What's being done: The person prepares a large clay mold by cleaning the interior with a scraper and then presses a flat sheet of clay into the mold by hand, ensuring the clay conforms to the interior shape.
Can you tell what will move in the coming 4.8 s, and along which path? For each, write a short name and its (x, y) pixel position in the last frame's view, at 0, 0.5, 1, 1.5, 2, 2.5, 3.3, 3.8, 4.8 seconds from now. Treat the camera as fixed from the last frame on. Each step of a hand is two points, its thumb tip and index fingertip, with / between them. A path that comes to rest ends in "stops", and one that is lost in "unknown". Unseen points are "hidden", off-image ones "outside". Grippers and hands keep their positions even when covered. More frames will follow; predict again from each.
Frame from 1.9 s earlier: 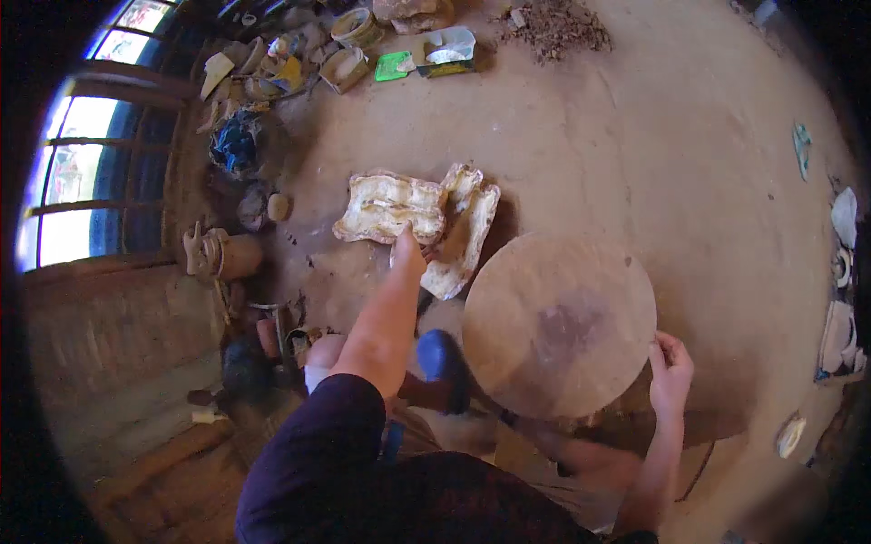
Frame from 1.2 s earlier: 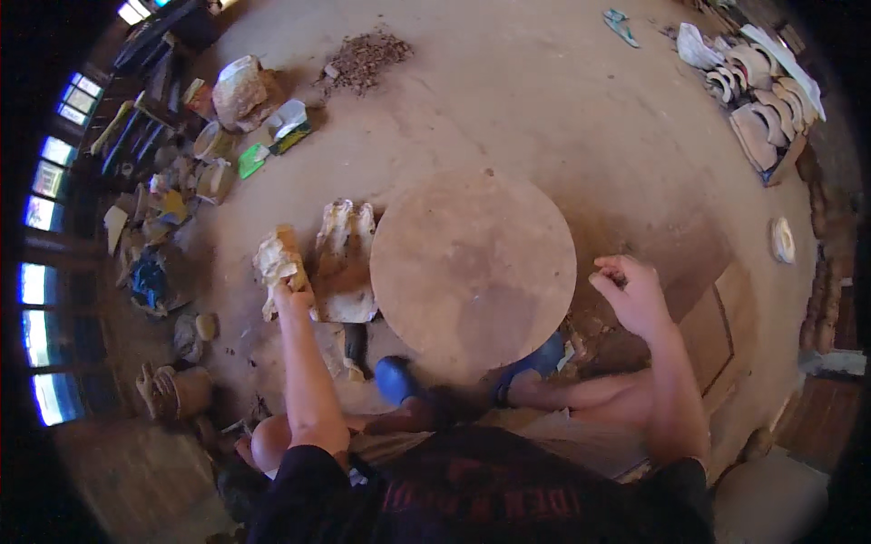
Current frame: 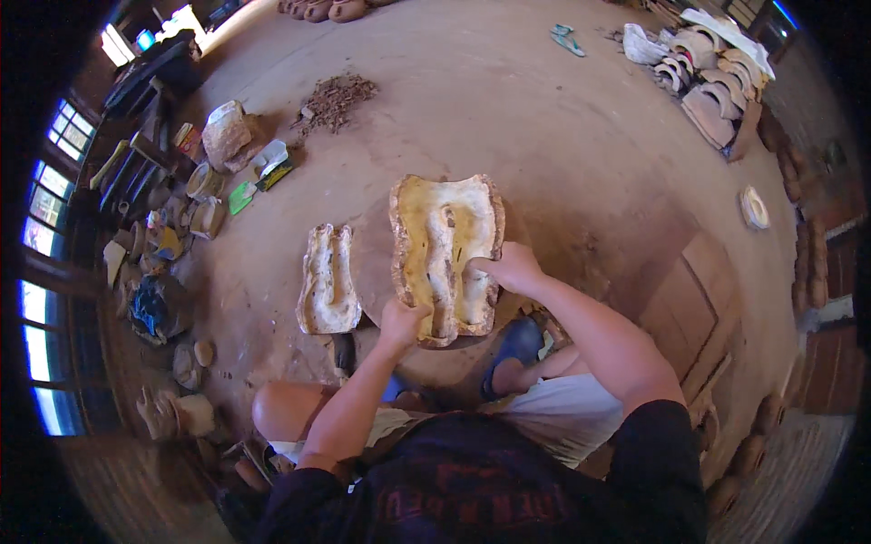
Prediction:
large plaster mold: (446, 256) (440, 248) (428, 245) (447, 235) (444, 250) (447, 253) (442, 258) (439, 251) (435, 255)
round wooden turntable: (429, 272) (429, 272) (429, 272) (440, 255) (452, 286) (440, 261) stops
light blue plastic scraper: hidden hidden hidden hidden hidden (596, 278) (413, 226) (406, 273) (468, 301)
wooden-handled metal trowel: (547, 326) (547, 326) (550, 308) (551, 285) stops
left hand: (428, 309)/(424, 308) (403, 289)/(389, 300) (386, 284)/(368, 289) (414, 324)/(416, 286) (396, 319)/(372, 278) (454, 331)/(403, 296) (445, 335)/(397, 284) (437, 337)/(397, 280) (425, 329)/(387, 270)
right hand: (473, 265)/(480, 257) (575, 213)/(577, 211) (545, 334)/(550, 333) (542, 342)/(539, 329) (563, 353)/(565, 341) (596, 282)/(596, 272) (406, 229)/(418, 226) (404, 278)/(422, 270) (462, 295)/(467, 278)

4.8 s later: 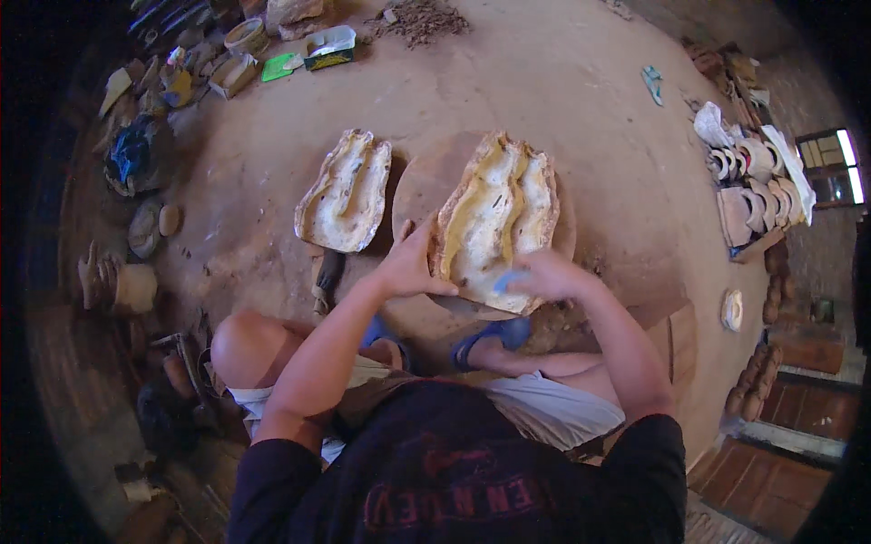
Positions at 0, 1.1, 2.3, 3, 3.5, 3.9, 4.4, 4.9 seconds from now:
large plaster mold: (497, 222) (497, 226) (525, 227) (525, 227) (525, 227) (525, 227) (495, 219) (507, 226)
light blue plastic scraper: (509, 282) (541, 230) (502, 375) (442, 332) stops
gray cloth dusting pouch: (327, 275) (327, 275) hidden (225, 225) (500, 244) (499, 242) (547, 147) (517, 163)
left hand: (454, 292)/(435, 212) (442, 272)/(451, 242) (296, 249)/(283, 215) (235, 216)/(229, 195) (477, 340)/(495, 284) (501, 211)/(505, 209) (452, 193)/(428, 166) (468, 208)/(455, 184)
right hand: (507, 274)/(514, 259) (543, 236)/(547, 231) (501, 397)/(498, 371) (451, 337)/(455, 303) (491, 240)/(478, 218) (501, 280)/(554, 227) (544, 159)/(574, 132) (520, 153)/(535, 137)

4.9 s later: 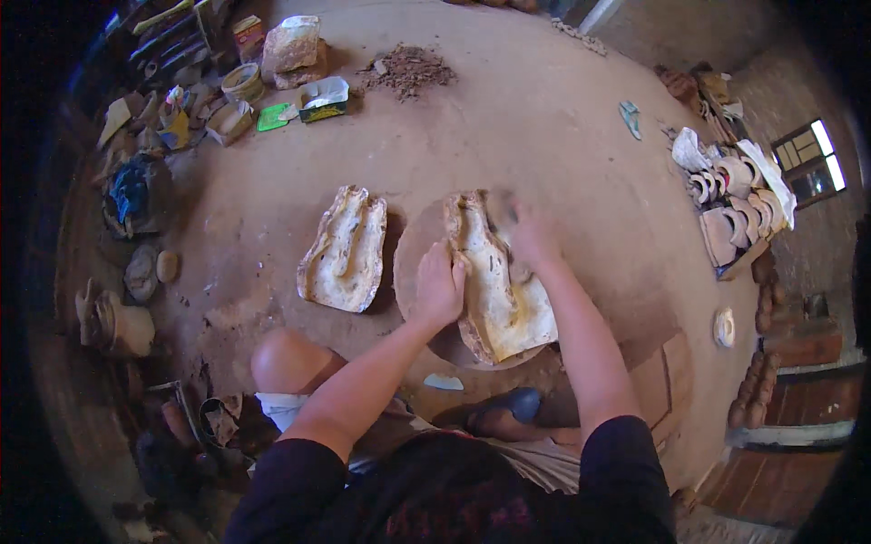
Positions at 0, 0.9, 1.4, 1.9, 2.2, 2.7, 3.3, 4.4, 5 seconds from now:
gray cloth dusting pouch: (504, 218) (533, 280) (567, 324) (503, 321) (491, 292) (475, 236) (494, 218) (509, 251) (539, 327)
left hand: (461, 266)/(448, 243) (458, 266)/(441, 244) (468, 278)/(441, 252) (461, 281)/(439, 257) (458, 281)/(439, 256) (460, 273)/(441, 247) (464, 229)/(458, 220) (456, 280)/(448, 259) (468, 283)/(455, 258)
right hand: (507, 210)/(520, 192) (541, 298)/(550, 280) (551, 339)/(567, 332) (510, 344)/(510, 328) (500, 313)/(505, 294) (482, 245)/(491, 233) (496, 265)/(496, 249) (499, 274)/(514, 253) (527, 347)/(534, 335)

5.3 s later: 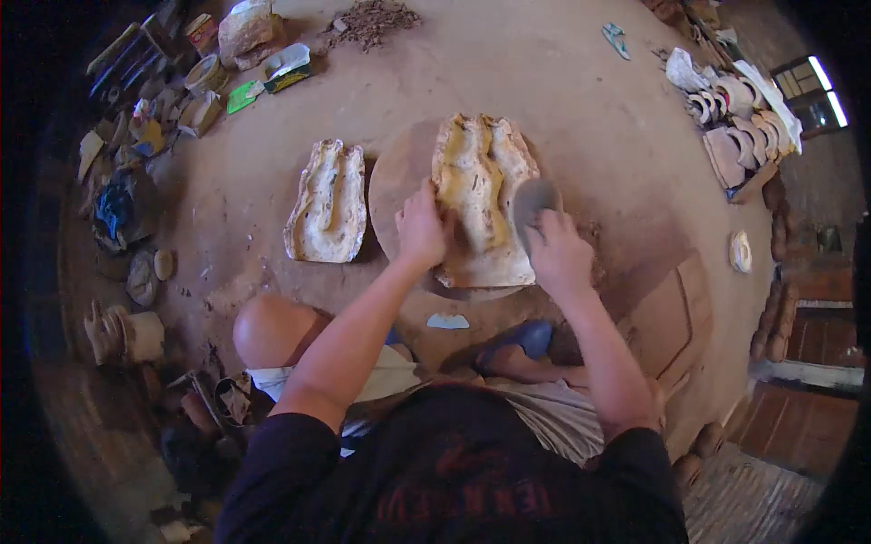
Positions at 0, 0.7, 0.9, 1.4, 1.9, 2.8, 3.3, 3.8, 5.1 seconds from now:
large plaster mold: (485, 201) (485, 200) (486, 199) (486, 204) (486, 211) (484, 197) (611, 155) (486, 179) (497, 203)
round wooden turntable: (465, 211) (465, 211) (465, 211) (465, 211) (465, 211) (465, 211) (465, 211) (465, 211) (488, 227)
gray cloth dusting pouch: (533, 208) (522, 243) (516, 260) (493, 155) (454, 112) hidden hidden hidden (334, 288)
left hand: (452, 216)/(427, 182) (449, 208)/(425, 177) (450, 212)/(427, 180) (449, 212)/(426, 179) (420, 166)/(413, 164) (459, 180)/(436, 181) (478, 161)/(447, 100) (445, 163)/(421, 159) (475, 225)/(460, 226)
right hand: (538, 225)/(548, 215) (527, 249)/(531, 239) (524, 271)/(527, 262) (504, 141)/(508, 132) (458, 113)/(458, 102) (510, 192)/(513, 192) (596, 185)/(640, 157) (512, 175)/(513, 165) (478, 338)/(471, 319)

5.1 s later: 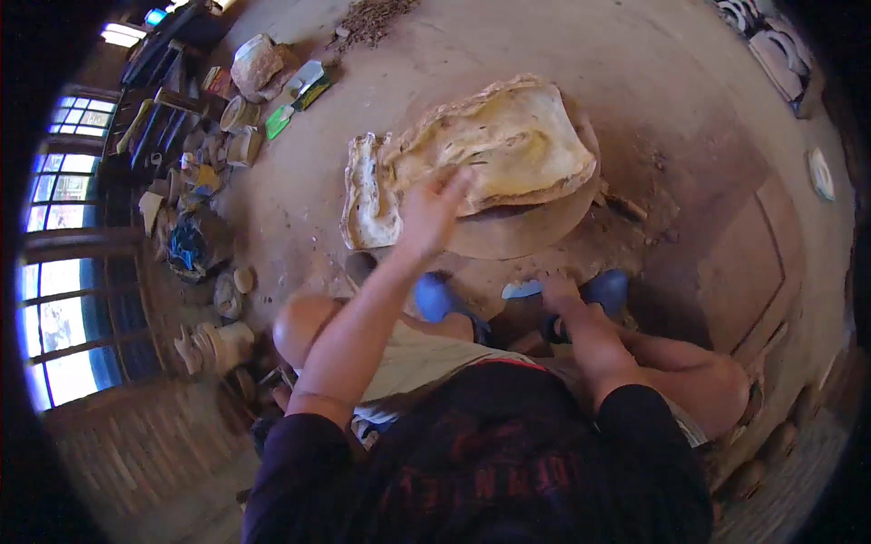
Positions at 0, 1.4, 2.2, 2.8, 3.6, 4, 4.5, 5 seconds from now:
large plaster mold: (493, 150) (497, 148) (495, 147) (494, 147) (496, 152) (468, 136) (447, 142) (418, 164)
round wooden turntable: (504, 177) (486, 165) (485, 166) (485, 166) (500, 156) (486, 160) (468, 160) (465, 152)
light blue plastic scraper: (521, 288) (581, 205) (568, 246) (565, 230) (516, 284) (495, 306) stops
left hand: (469, 178)/(467, 182) (505, 207)/(455, 187) (523, 239)/(462, 182) (536, 248)/(466, 188) (482, 200)/(456, 169) (440, 160)/(411, 117) (434, 170)/(412, 140) (393, 163)/(370, 150)
right hand: (544, 297)/(536, 277) (578, 210)/(588, 210) (567, 255)/(574, 259) (556, 237)/(562, 246) (575, 312)/(572, 280) (774, 279)/(770, 274) (726, 261)/(727, 267) (745, 164)/(759, 178)

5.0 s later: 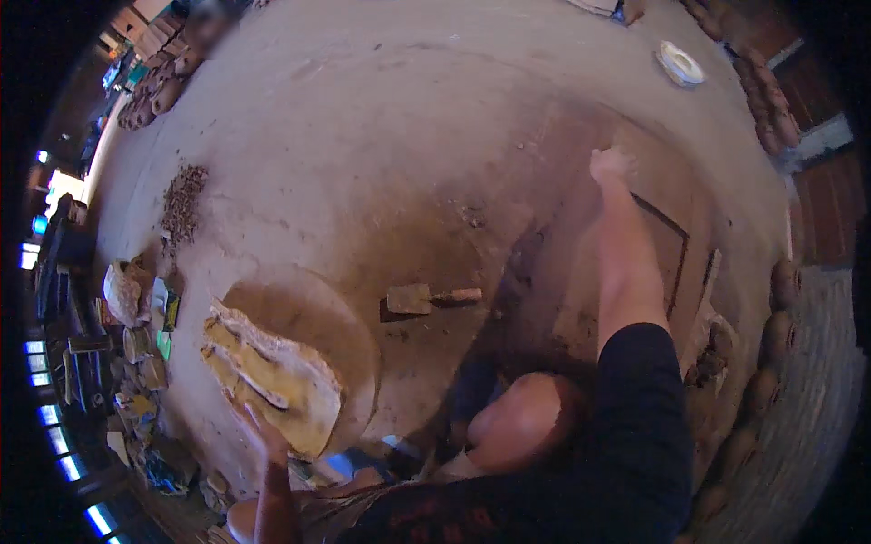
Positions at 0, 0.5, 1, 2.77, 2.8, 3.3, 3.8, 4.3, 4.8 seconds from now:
large plaster mold: (272, 378) hidden hidden (286, 411) (281, 416) (353, 430) (353, 430) hidden hidden
round wooden turntable: (297, 356) (293, 357) (293, 357) (309, 397) (306, 400) (314, 413) stops
flat brown clay sheet: (653, 184) (651, 182) (660, 186) (324, 480) (290, 489) (256, 435) (280, 411) (268, 428) (272, 417)
right hand: (595, 149)/(619, 151) (600, 141)/(630, 143) (634, 144)/(638, 145) outside outside (299, 365)/(297, 330) (335, 347)/(340, 322) (328, 357)/(330, 334) (332, 354)/(334, 333)

